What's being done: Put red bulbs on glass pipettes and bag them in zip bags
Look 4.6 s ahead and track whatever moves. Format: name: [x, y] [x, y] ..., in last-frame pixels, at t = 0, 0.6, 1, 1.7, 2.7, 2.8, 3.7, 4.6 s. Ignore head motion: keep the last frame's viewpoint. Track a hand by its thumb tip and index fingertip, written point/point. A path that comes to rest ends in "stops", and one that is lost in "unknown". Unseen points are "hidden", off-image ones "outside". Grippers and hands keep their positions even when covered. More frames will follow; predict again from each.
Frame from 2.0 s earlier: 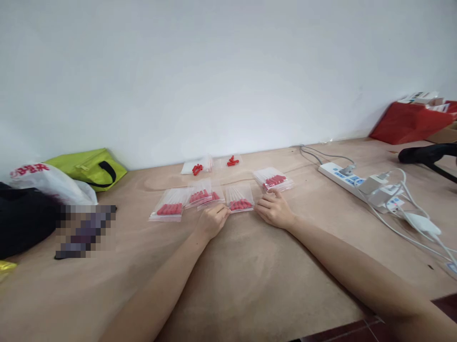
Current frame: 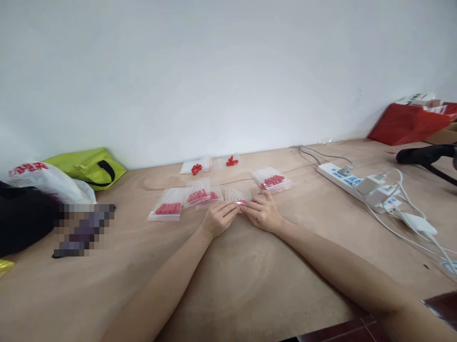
zip bag of red-bulb pipettes: [237, 197] [238, 197] [240, 197] [246, 187] stops
zip bag of red-bulb pipettes: [197, 193] [197, 193] [197, 193] [198, 191] [228, 189] stops
left hand: [238, 212]/[241, 212] [237, 212]/[241, 212] [231, 209]/[233, 210] [192, 198]/[196, 197] [222, 198]/[224, 201] [224, 199]/[225, 200] [218, 203]/[222, 204] [221, 203]/[224, 204]
right hand: [246, 209]/[241, 210] [247, 209]/[242, 210] [249, 206]/[244, 208] [259, 195]/[253, 193] [239, 203]/[239, 198] [239, 199]/[238, 199] [243, 197]/[243, 200] [230, 199]/[229, 203]

